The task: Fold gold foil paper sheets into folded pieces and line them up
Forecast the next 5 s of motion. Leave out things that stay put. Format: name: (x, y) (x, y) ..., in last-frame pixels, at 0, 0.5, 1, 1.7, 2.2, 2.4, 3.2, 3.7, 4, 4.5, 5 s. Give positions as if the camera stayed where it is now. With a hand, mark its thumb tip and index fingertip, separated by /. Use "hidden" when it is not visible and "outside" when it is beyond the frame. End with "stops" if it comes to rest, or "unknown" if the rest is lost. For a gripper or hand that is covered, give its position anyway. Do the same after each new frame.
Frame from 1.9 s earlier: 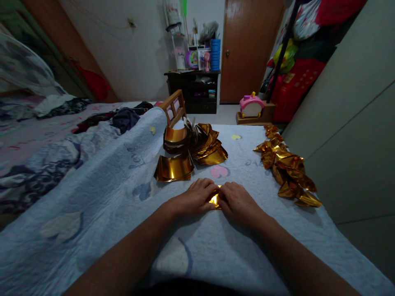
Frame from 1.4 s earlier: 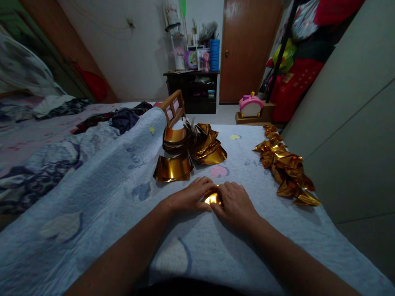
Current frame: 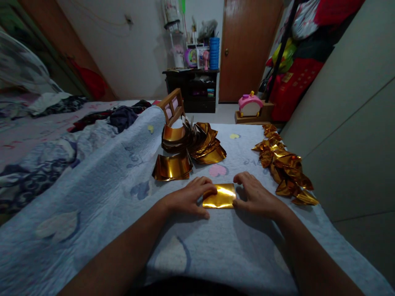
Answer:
gold foil paper sheet: (219, 196) (219, 195) (217, 187) (217, 175) (220, 181) (220, 184) stops
left hand: (210, 218)/(218, 196) (214, 210)/(216, 198) (214, 193)/(215, 195) (208, 180)/(211, 181) (212, 187)/(214, 189) (212, 193)/(212, 195) (213, 196)/(212, 198) (213, 192)/(212, 196) (211, 189)/(210, 194) (211, 190)/(207, 193) (211, 190)/(207, 192)
right hand: (237, 200)/(233, 187) (227, 203)/(223, 204) (219, 193)/(216, 194) (237, 181)/(229, 179) (230, 189)/(228, 191) (230, 192)/(226, 194) (228, 191)/(226, 197) (228, 189)/(229, 195) (230, 189)/(231, 193) stops

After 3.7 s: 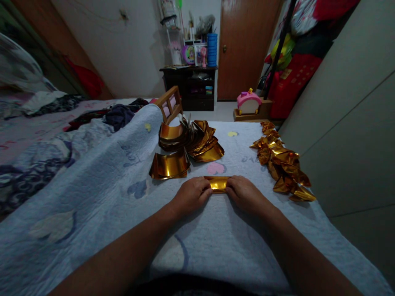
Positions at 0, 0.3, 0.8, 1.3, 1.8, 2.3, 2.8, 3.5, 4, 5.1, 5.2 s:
left hand: (211, 190)/(209, 194) (209, 187)/(208, 192) (208, 188)/(205, 191) (208, 188)/(205, 190) (208, 188)/(206, 190) (209, 189)/(206, 192) (209, 190)/(208, 190) (217, 200)/(217, 198) (217, 202)/(219, 198) (212, 191)/(210, 191) (211, 191)/(211, 190)
right hand: (226, 187)/(226, 192) (228, 187)/(229, 191) (227, 186)/(230, 190) (228, 187)/(230, 190) (227, 187)/(230, 190) (229, 186)/(230, 190) (228, 186)/(230, 190) (232, 185)/(232, 188) (234, 184)/(233, 184) (217, 187)/(219, 188) (216, 186)/(219, 187)

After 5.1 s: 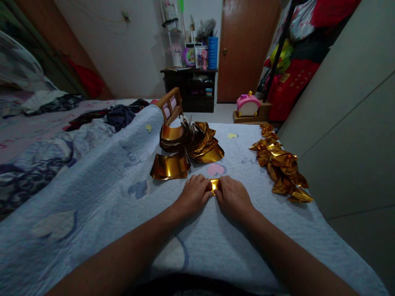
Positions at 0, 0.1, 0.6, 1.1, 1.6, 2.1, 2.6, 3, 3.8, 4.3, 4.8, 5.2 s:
gold foil paper sheet: (215, 187) (215, 187) (214, 186) (216, 187) (217, 187) (218, 187) (216, 185) (217, 189) (220, 183) (221, 184) (218, 186) (225, 188)
left hand: (212, 192)/(210, 191) (211, 192)/(211, 191) (211, 192)/(206, 191) (207, 194)/(207, 192) (206, 195)/(206, 193) (206, 194)/(206, 194) (212, 193)/(211, 192) (212, 188)/(209, 192) (212, 180)/(206, 187) (213, 180)/(207, 187) (215, 184)/(211, 191) (211, 177)/(209, 181)
right hand: (217, 188)/(219, 189) (216, 187)/(219, 188) (216, 190)/(219, 179) (223, 190)/(222, 171) (233, 188)/(227, 169) (232, 190)/(227, 181) (222, 188)/(219, 190) (225, 186)/(225, 190) (235, 183)/(228, 169) (234, 184)/(228, 171) (231, 182)/(232, 179) (234, 179)/(235, 177)

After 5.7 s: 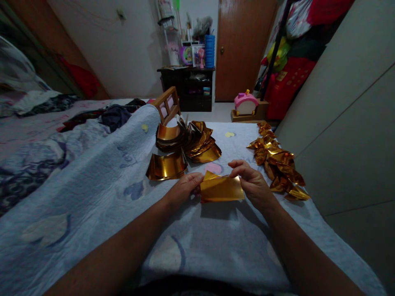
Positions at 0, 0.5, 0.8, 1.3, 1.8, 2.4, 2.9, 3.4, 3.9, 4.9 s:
gold foil paper sheet: (221, 187) (217, 181) (218, 183) (219, 180) (220, 184) (213, 179) (217, 182) (212, 180) (209, 179) (214, 178)
left hand: (205, 175)/(207, 186) (209, 182)/(206, 171) (210, 184)/(204, 176) (205, 183)/(205, 179) (217, 189)/(221, 182) (211, 182)/(212, 173) (211, 179)/(213, 174) (207, 176)/(199, 167) (203, 175)/(192, 170) (210, 182)/(209, 178)
right hand: (231, 180)/(232, 180) (235, 173)/(232, 169) (229, 179)/(231, 181) (229, 178)/(232, 182) (224, 184)/(226, 187) (224, 185)/(221, 186) (225, 178)/(224, 176) (232, 176)/(230, 165) (224, 194)/(215, 183) (221, 189)/(220, 185)

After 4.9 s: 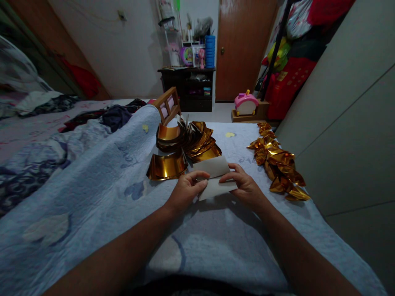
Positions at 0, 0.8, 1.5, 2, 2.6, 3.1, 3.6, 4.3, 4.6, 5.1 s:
left hand: (209, 182)/(209, 178) (210, 185)/(210, 179) (216, 193)/(214, 179) (212, 183)/(209, 180) (212, 183)/(201, 164) (215, 184)/(215, 182) (216, 184)/(216, 182) (216, 183)/(216, 183) (216, 183)/(216, 181) (214, 185)/(213, 186)
right hand: (221, 190)/(220, 185) (223, 182)/(221, 184) (225, 177)/(229, 179) (224, 179)/(230, 163) (225, 178)/(225, 179) (225, 179)/(225, 181) (226, 180)/(226, 183) (226, 180)/(225, 182) (225, 179)/(226, 183) (223, 183)/(219, 180)

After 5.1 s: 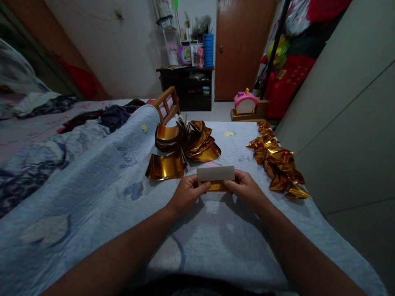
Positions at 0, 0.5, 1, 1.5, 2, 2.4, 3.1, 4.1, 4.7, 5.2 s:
gold foil paper sheet: (216, 178) (218, 179) (220, 181) (220, 180) (219, 178) (218, 178) (217, 180) (216, 189) stops
left hand: (213, 184)/(213, 185) (209, 182)/(207, 183) (207, 186)/(208, 188) (206, 183)/(207, 187) (206, 179)/(206, 182) (206, 177)/(206, 181) (209, 182)/(207, 185) (208, 187)/(213, 188) (211, 191)/(213, 189) (210, 192)/(214, 188)
right hand: (222, 183)/(219, 179) (219, 185)/(216, 182) (219, 185)/(216, 182) (220, 184)/(215, 180) (221, 183)/(217, 181) (221, 183)/(217, 179) (225, 182)/(222, 180) (227, 183)/(225, 182) (214, 187)/(219, 185) (216, 190)/(222, 181)

